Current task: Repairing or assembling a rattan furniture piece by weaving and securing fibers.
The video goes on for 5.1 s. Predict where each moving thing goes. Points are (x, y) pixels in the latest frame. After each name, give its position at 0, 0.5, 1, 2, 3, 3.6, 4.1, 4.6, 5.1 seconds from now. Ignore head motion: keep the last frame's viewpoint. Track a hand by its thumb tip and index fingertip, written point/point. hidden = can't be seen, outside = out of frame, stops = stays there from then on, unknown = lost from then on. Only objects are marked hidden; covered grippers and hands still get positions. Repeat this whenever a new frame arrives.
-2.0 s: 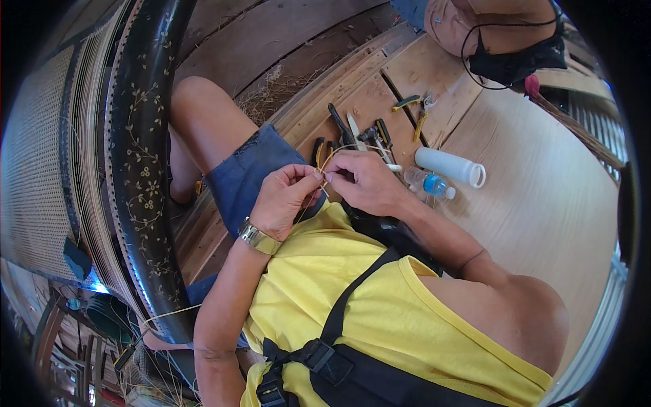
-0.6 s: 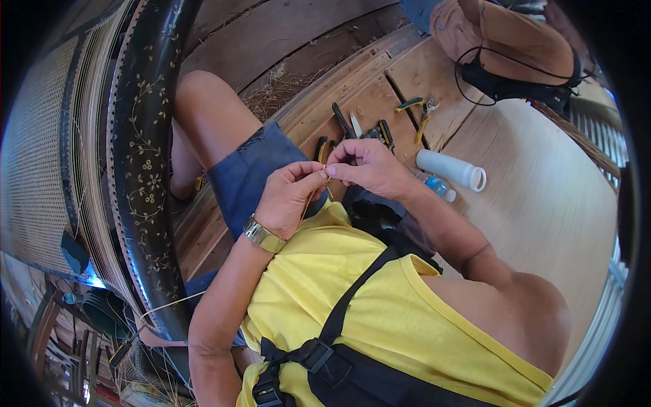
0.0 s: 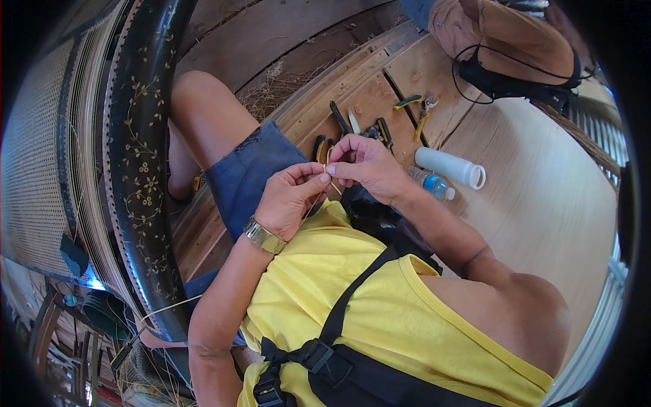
long rattan strand: (328, 173) (329, 177) (327, 175) (328, 175) (337, 159) (347, 140) (352, 130) (345, 113) (353, 107)
left hand: (325, 175)/(324, 168) (326, 179)/(327, 171) (322, 175)/(325, 168) (323, 171)/(325, 168) (329, 125)/(330, 133) (335, 104)/(335, 109) (342, 93)/(343, 100) (343, 109)/(340, 109) (350, 106)/(350, 107)
right hand: (331, 169)/(333, 158) (332, 173)/(334, 159) (332, 172)/(331, 158) (335, 171)/(331, 164) (350, 125)/(352, 118) (359, 101)/(365, 95) (360, 93)/(367, 88) (365, 103)/(371, 99) (360, 103)/(371, 114)

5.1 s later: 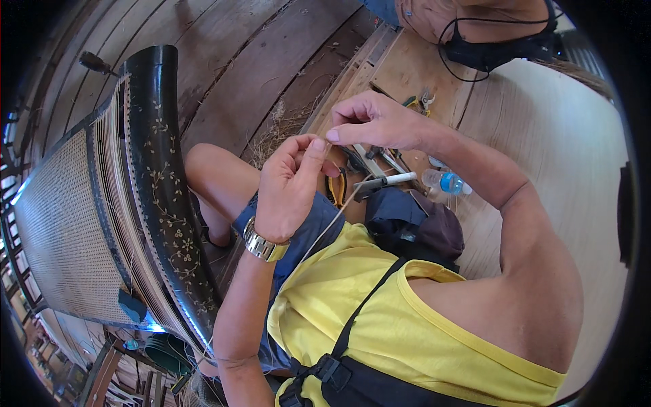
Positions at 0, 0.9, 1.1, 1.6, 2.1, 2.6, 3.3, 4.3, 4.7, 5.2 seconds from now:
long rattan strand: (329, 144) (339, 155) (332, 171) (342, 148) (245, 306) (229, 311) (223, 169) (207, 95) (207, 94) (231, 299)
blue sponge: (132, 304) (132, 304) (132, 304) (132, 304) (132, 304) (116, 312) (150, 143) (178, 52) (188, 63) (89, 283)
left hand: (324, 145)/(327, 145) (328, 166)/(330, 170) (325, 148)/(327, 146) (331, 161)/(330, 161) (321, 212)/(320, 206) (259, 215)/(261, 200) (187, 133)/(185, 131) (181, 92)/(188, 95) (198, 96)/(206, 101) (262, 147)/(265, 143)
right hand: (333, 139)/(348, 144) (346, 138)/(361, 141) (342, 133)/(357, 132) (361, 113)/(356, 107) (144, 301)/(119, 311) (121, 300)/(109, 303) (150, 147)/(137, 125) (184, 28)/(191, 16) (188, 50)/(188, 40) (108, 268)/(76, 270)

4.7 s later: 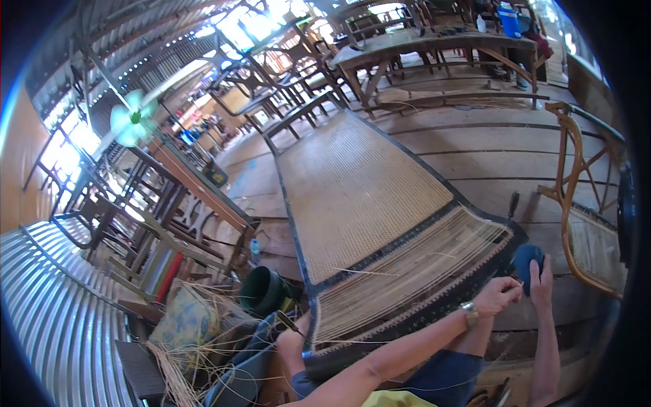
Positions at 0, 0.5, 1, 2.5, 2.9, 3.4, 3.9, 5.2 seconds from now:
long rattan strand: (521, 293) (370, 360) (345, 361) (487, 347) (491, 355) (488, 354) (486, 351) (485, 358)
blue sponge: (528, 266) (404, 251) (334, 279) (351, 279) stops
black and orange pliers: (485, 395) (485, 395) (485, 395) (485, 395) (477, 396) outside (482, 399) (499, 372)
left hand: (519, 289)/(516, 295) (506, 341)/(506, 341) (491, 347)/(493, 344) (486, 346)/(486, 349) (488, 357)/(488, 356) (486, 357)/(488, 355) (484, 354)/(485, 353) (484, 360)/(483, 360)
right hand: (535, 262)/(538, 255) (414, 267)/(406, 237) (346, 283)/(340, 274) (542, 386)/(548, 387) outside/(473, 389) outside outside (489, 385)/(499, 381)

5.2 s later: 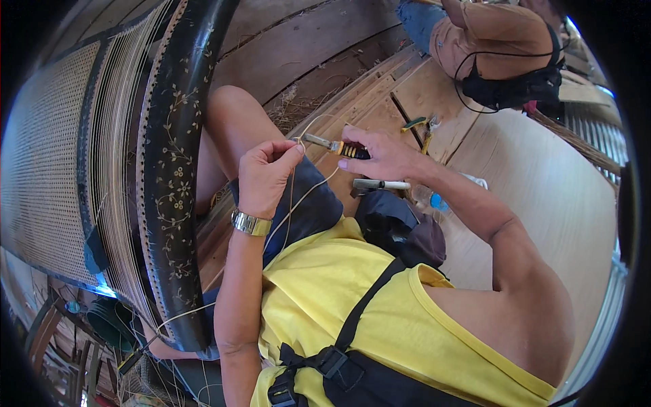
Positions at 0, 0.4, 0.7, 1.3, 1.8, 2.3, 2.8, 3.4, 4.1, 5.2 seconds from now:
long rattan strand: (300, 143) (303, 146) (310, 148) (302, 145) (302, 143) (298, 146) (312, 153) (333, 118) (306, 142) (310, 150)
black and orange pliers: (341, 149) (340, 152) (339, 157) (366, 163) (347, 172) (342, 191) stops
yellow and green pruning shears: (423, 128) (423, 128) (423, 128) (423, 128) (423, 128) (423, 128) (423, 128) (423, 128) (414, 131) (356, 185)
left hand: (301, 148)/(300, 147) (302, 150)/(300, 148) (306, 155)/(304, 151) (299, 151)/(298, 148) (302, 147)/(301, 141) (297, 150)/(298, 148) (308, 161)/(310, 162) (332, 127)/(332, 129) (299, 149)/(305, 149) (307, 156)/(303, 150)
right hand: (343, 165)/(349, 149) (344, 164)/(348, 146) (341, 175)/(342, 160) (364, 184)/(364, 176) (343, 180)/(349, 172) (347, 149)/(349, 144) (320, 140)/(330, 140) (341, 117)/(345, 119) (413, 101)/(422, 111) (360, 161)/(331, 182)

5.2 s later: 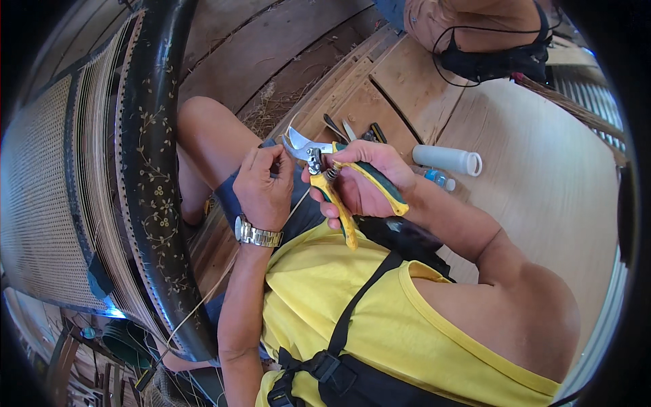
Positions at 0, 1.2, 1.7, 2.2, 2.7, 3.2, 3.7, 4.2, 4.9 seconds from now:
long rattan strand: (288, 148) (281, 155) (286, 144) (293, 150) (294, 148) (297, 142) (290, 148) (299, 163) (176, 143)
yellow and green pruning shears: (336, 178) (336, 174) (349, 171) (345, 166) (345, 166) (389, 96) (403, 92) stops
left hand: (285, 154)/(281, 149) (288, 155)/(284, 149) (279, 149)/(285, 142) (285, 153)/(294, 149) (286, 152)/(293, 146) (289, 148)/(298, 146) (288, 156)/(291, 154) (292, 162)/(292, 172) (127, 272)/(133, 265)
right hand: (337, 153)/(310, 178) (337, 162)/(318, 181) (369, 169)/(324, 180) (367, 168)/(323, 179) (364, 167)/(328, 179) (382, 93)/(374, 87) (333, 84)/(333, 66) (308, 157)/(309, 156) outside/(325, 3)

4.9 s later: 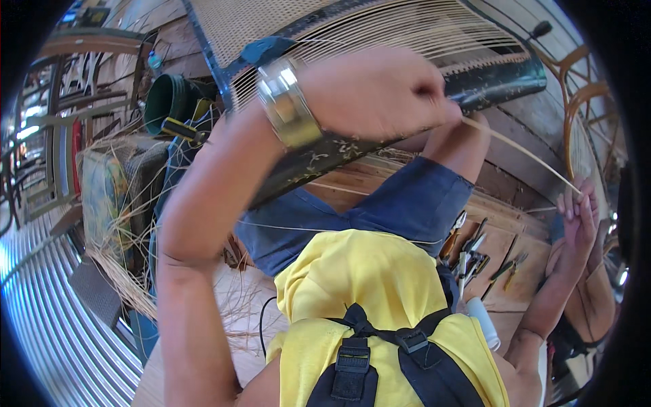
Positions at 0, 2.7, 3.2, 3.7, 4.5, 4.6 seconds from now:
long rattan strand: (519, 149) (551, 141) (401, 158) (357, 214) (296, 18) (307, 20)
left hand: (448, 115)/(425, 112) (545, 122)/(523, 93) unknown
right hand: (582, 198)/(577, 200) (593, 214)/(619, 206) (598, 195)/(594, 187) unknown

